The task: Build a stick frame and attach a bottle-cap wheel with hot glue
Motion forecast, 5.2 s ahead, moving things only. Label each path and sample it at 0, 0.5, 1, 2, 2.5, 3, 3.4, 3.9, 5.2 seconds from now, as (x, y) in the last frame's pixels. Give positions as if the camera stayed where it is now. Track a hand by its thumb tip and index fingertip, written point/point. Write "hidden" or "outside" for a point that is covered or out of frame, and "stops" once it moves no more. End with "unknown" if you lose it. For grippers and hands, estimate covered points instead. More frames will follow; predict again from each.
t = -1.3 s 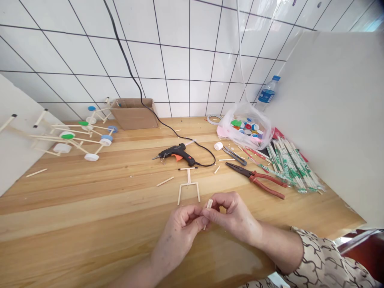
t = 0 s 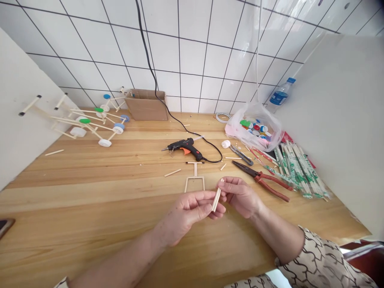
short wooden stick: (217, 200) (217, 198) (217, 196) (219, 196) (217, 196) (217, 198) (218, 201) (217, 198) (208, 206)
short wooden stick: (215, 199) (216, 197) (215, 195) (217, 195) (215, 195) (215, 198) (216, 200) (215, 198) (206, 206)
left hand: (216, 204)/(225, 199) (218, 205)/(225, 198) (216, 201)/(223, 196) (215, 206)/(224, 198) (215, 205)/(220, 211) (217, 204)/(216, 217) (213, 208)/(218, 212) (217, 206)/(222, 213) (215, 202)/(214, 212)
right hand: (218, 184)/(220, 189) (219, 182)/(221, 188) (219, 181)/(221, 187) (222, 183)/(224, 189) (214, 196)/(216, 202) (211, 199)/(212, 210) (213, 202)/(207, 207) (213, 199)/(213, 209) (211, 199)/(210, 198)

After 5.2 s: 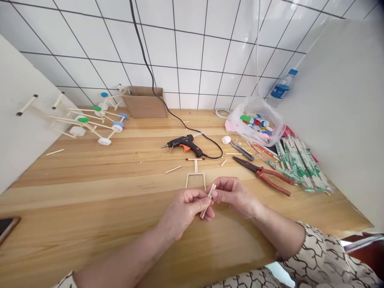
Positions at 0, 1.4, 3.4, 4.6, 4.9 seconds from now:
short wooden stick: (208, 202) (207, 207) (221, 209) (211, 215) (210, 214)
short wooden stick: (206, 201) (206, 205) (220, 208) (210, 213) (209, 212)
left hand: (215, 198)/(214, 207) (213, 201)/(213, 211) (218, 208)/(224, 218) (219, 205)/(216, 216) (219, 205)/(216, 215)
right hand: (211, 194)/(210, 194) (207, 196)/(211, 200) (220, 105)/(221, 101) (222, 183)/(222, 193) (218, 192)/(221, 204)

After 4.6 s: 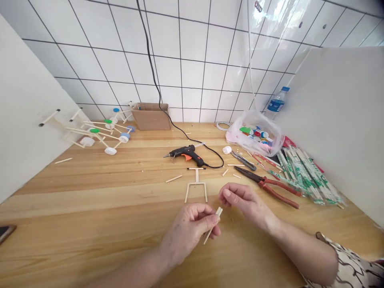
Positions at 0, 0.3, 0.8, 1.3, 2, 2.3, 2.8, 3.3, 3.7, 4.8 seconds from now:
short wooden stick: (213, 226) (212, 225) (213, 226) (216, 217) (216, 215) (217, 214) (219, 218) (214, 232) stops
short wooden stick: (212, 224) (211, 223) (212, 224) (215, 215) (215, 213) (216, 213) (217, 217) (213, 230) stops
left hand: (221, 215)/(218, 228) (221, 215)/(218, 227) (221, 213)/(220, 226) (221, 217)/(218, 228) (221, 215)/(218, 226) (221, 217)/(220, 225) (222, 221)/(218, 231) (222, 223)/(215, 236) (221, 222)/(215, 235) (223, 222)/(218, 232)
right hand: (224, 190)/(223, 202) (219, 199)/(223, 215) (218, 206)/(225, 214) (220, 200)/(227, 209) (219, 203)/(222, 210) (220, 205)/(224, 211) (219, 209)/(225, 216) (219, 215)/(223, 223) (218, 214)/(222, 220) (218, 215)/(224, 219)

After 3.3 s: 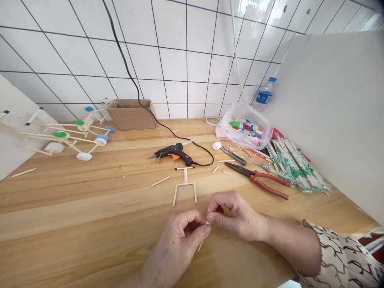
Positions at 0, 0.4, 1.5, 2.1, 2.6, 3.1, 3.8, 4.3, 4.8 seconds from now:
short wooden stick: (203, 237) (203, 237) (206, 235) (213, 217) (224, 191) stops
short wooden stick: (202, 235) (202, 235) (203, 236) (204, 223) (203, 222) (203, 224) (202, 222) (200, 222) (198, 218)
red-printed chopstick packet: hidden hidden hidden hidden hidden hidden hidden (258, 147) (241, 152)
left hand: (212, 226)/(205, 241) (211, 225)/(204, 240) (213, 225)/(208, 236) (210, 217)/(208, 233) (207, 214)/(210, 224) (211, 216)/(208, 227) (210, 214)/(208, 227) (208, 214)/(204, 225) (206, 213)/(205, 217)
right hand: (207, 219)/(213, 225) (207, 217)/(212, 222) (207, 218)/(214, 221) (211, 199)/(221, 204) (229, 172)/(228, 172) (267, 159)/(264, 158) (268, 162)/(264, 160) (267, 156)/(263, 156) (242, 169)/(240, 166)

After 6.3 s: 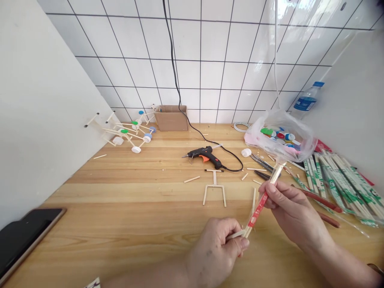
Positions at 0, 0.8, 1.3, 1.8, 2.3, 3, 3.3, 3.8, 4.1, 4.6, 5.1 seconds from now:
short wooden stick: (236, 234) (231, 231) (209, 194) (204, 187) (188, 172) (165, 160) (175, 166) (199, 178) (216, 194) (235, 221) (235, 214)
red-printed chopstick packet: (262, 202) (254, 210) (258, 242) (255, 247) (262, 253) (272, 236) (290, 209) (292, 219) (287, 218) stops
long wooden chopstick: (261, 202) (251, 209) (252, 237) (250, 240) (234, 221) (193, 175) (198, 185) (215, 221) (220, 235) (233, 259) (217, 254)
left hand: (247, 240)/(241, 253) (248, 236)/(239, 249) (226, 194)/(224, 199) (218, 186)/(217, 195) (201, 173)/(201, 177) (180, 159)/(180, 164) (186, 157)/(185, 167) (212, 174)/(211, 187) (229, 192)/(227, 209) (252, 228)/(243, 244) (242, 214)/(243, 238)
right hand: (267, 185)/(260, 191) (251, 200)/(246, 213) (240, 228)/(256, 245) (239, 241)/(259, 252) (240, 241)/(261, 254) (248, 224)/(268, 238) (264, 184)/(278, 201) (265, 187)/(277, 206) (262, 185)/(272, 199) (247, 212)/(244, 214) (245, 218)/(241, 217)

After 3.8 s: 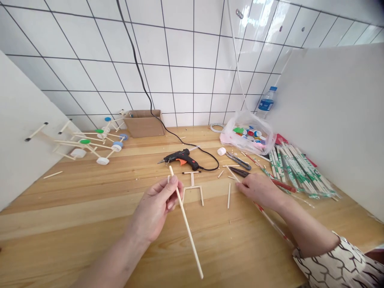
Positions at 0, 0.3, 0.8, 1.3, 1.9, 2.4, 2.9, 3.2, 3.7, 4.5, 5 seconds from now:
short wooden stick: (169, 182) (187, 194) (207, 217) (207, 210) (210, 221) (212, 228) (214, 219) (215, 215) (217, 208) (232, 185) (230, 185)
long wooden chopstick: (186, 222) (191, 234) (205, 254) (189, 254) (190, 258) (192, 261) (214, 227) (183, 224) (185, 210) (234, 164) (234, 166)
left hand: (181, 176)/(183, 189) (199, 191)/(199, 208) (221, 220)/(214, 237) (212, 209)/(216, 231) (216, 218)/(216, 244) (219, 224)/(217, 251) (219, 223)/(214, 246) (219, 214)/(212, 231) (206, 206)/(201, 226) (224, 189)/(225, 190) (228, 199)/(228, 203)
right hand: (237, 181)/(248, 196) (234, 179)/(243, 190) (216, 207)/(216, 208) (215, 212)/(213, 212) (212, 224)/(215, 226) (213, 234)/(221, 231) (219, 224)/(227, 228) (222, 212)/(229, 220) (223, 200)/(228, 210) (231, 177)/(230, 186) (230, 180)/(232, 191)

